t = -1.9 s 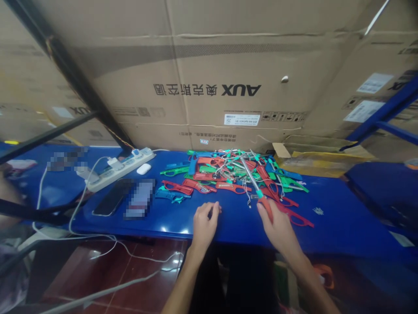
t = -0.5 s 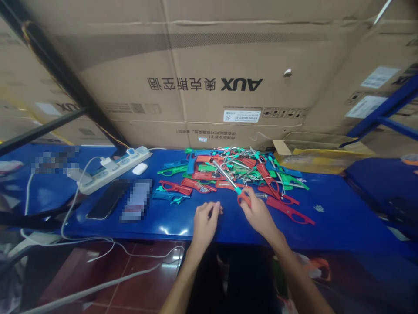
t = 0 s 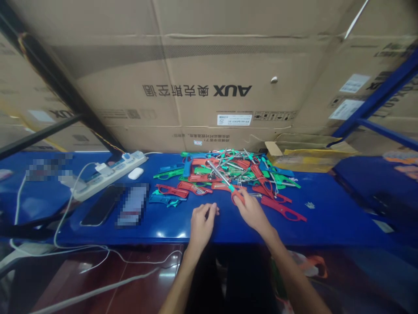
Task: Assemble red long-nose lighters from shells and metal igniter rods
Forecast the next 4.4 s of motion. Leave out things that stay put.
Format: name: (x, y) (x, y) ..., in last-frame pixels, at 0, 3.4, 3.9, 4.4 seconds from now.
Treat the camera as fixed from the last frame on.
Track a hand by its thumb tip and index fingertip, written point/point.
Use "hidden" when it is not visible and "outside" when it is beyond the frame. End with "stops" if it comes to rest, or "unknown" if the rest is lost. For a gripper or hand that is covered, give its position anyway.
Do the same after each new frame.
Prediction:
left hand: (216, 204)/(219, 214) (230, 282)/(231, 272) (229, 264)/(228, 253) outside/(240, 302)
right hand: (236, 196)/(234, 196) (250, 216)/(243, 209) (249, 215)/(247, 202) (246, 216)/(248, 202)

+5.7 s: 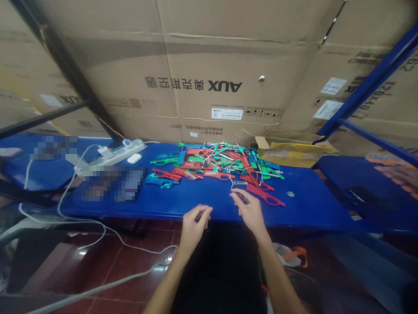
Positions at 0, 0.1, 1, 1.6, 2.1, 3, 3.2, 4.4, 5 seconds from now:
red plastic lighter shell half: hidden hidden (239, 191) (221, 196) (221, 195) (222, 192) (222, 193) (216, 204) (216, 204)
metal igniter rod with green collar and wires: hidden hidden hidden hidden hidden hidden hidden (187, 148) (168, 190)
left hand: (209, 208)/(210, 214) (206, 198)/(207, 205) (207, 198)/(208, 189) (211, 204)/(211, 198) (211, 202)/(210, 196) (205, 193)/(207, 188) (214, 179)/(214, 174) (185, 159)/(194, 164) (173, 194)/(182, 200)
right hand: (234, 194)/(231, 191) (243, 185)/(241, 184) (254, 184)/(257, 188) (228, 190)/(233, 191) (229, 194)/(235, 191) (229, 192)/(235, 187) (230, 192)/(234, 188) (211, 178)/(208, 185) (196, 221)/(195, 222)

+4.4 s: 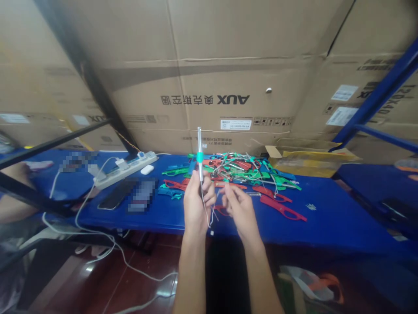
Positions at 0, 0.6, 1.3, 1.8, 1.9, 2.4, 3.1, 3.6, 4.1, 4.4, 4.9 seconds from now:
metal igniter rod with green collar and wires: (200, 159) (180, 201) (191, 202) (198, 202) (198, 201) (206, 208) (198, 209) (203, 210) (201, 207) (203, 209) (207, 208)
left hand: (198, 169)/(207, 174) (185, 205)/(194, 212) (201, 212)/(214, 209) (207, 209)/(222, 207) (207, 209)/(223, 208) (216, 217)/(230, 221) (219, 217)/(224, 222) (224, 216)/(231, 219) (221, 208)/(227, 212) (222, 206)/(229, 209) (223, 205)/(232, 207)
right hand: (224, 189)/(220, 196) (209, 236)/(208, 237) (223, 238)/(216, 225) (233, 238)/(224, 225) (232, 238)/(223, 225) (228, 237)/(219, 226) (235, 224)/(232, 223) (237, 225)/(233, 226) (239, 222)/(241, 216) (242, 219)/(241, 217) (245, 215)/(244, 212)

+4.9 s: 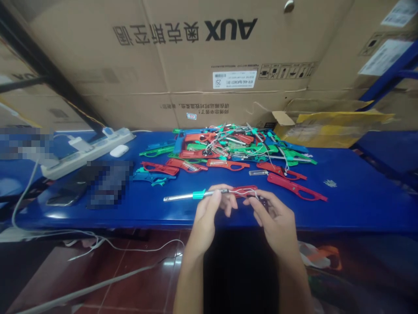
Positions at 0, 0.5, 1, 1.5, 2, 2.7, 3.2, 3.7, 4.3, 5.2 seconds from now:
metal igniter rod with green collar and wires: (197, 194) (201, 198) (205, 198) (202, 197) (202, 194) (201, 203) (195, 225) (206, 234) (188, 198) (187, 196)
left hand: (220, 189)/(233, 191) (225, 196)/(236, 197) (232, 197)/(241, 208) (227, 192)/(233, 216) (227, 192)/(229, 220) (229, 202)/(238, 236) (217, 252)/(212, 292) (205, 240)/(218, 214) (208, 197)/(216, 188) (206, 196)/(215, 189)
right hand: (251, 199)/(249, 196) (252, 202)/(251, 191) (243, 210)/(240, 208) (239, 206)/(234, 199) (237, 206)/(232, 199) (239, 215)/(236, 207) (231, 240)/(225, 233) (218, 239)/(211, 226) (242, 196)/(238, 196) (241, 198)/(234, 197)

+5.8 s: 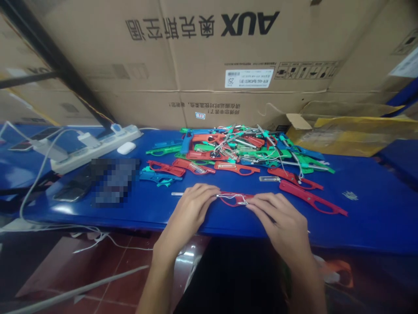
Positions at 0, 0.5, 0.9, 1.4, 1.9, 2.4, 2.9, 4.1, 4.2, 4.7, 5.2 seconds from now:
metal igniter rod with green collar and wires: (195, 194) (195, 195) (195, 195) (194, 196) (193, 197) (194, 195) (193, 195) (193, 202) (194, 202) (200, 203) (198, 201)
left hand: (217, 198)/(226, 194) (217, 197)/(225, 193) (218, 197)/(225, 194) (215, 197)/(219, 197) (215, 198)/(218, 196) (215, 198)/(219, 196) (215, 198)/(218, 195) (220, 201)/(222, 199) stops
right hand: (252, 204)/(245, 203) (247, 203)/(243, 201) (247, 204)/(242, 202) (247, 204)/(242, 202) (249, 204)/(243, 203) (247, 206)/(241, 203) stops

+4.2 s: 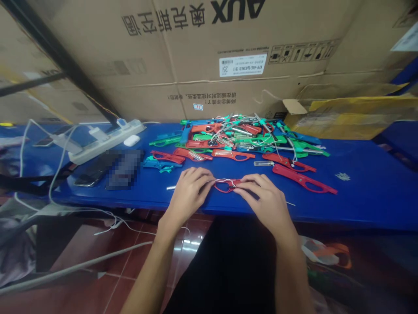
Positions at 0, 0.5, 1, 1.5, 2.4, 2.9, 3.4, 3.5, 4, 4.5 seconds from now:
left hand: (214, 181)/(216, 183) (211, 181)/(215, 184) (215, 179)/(216, 181) (216, 182)/(215, 182) (214, 179)/(215, 182) (215, 179)/(215, 182) (218, 183)/(221, 171) (216, 184)/(220, 170) (211, 185)/(214, 186) (211, 187)/(214, 186)

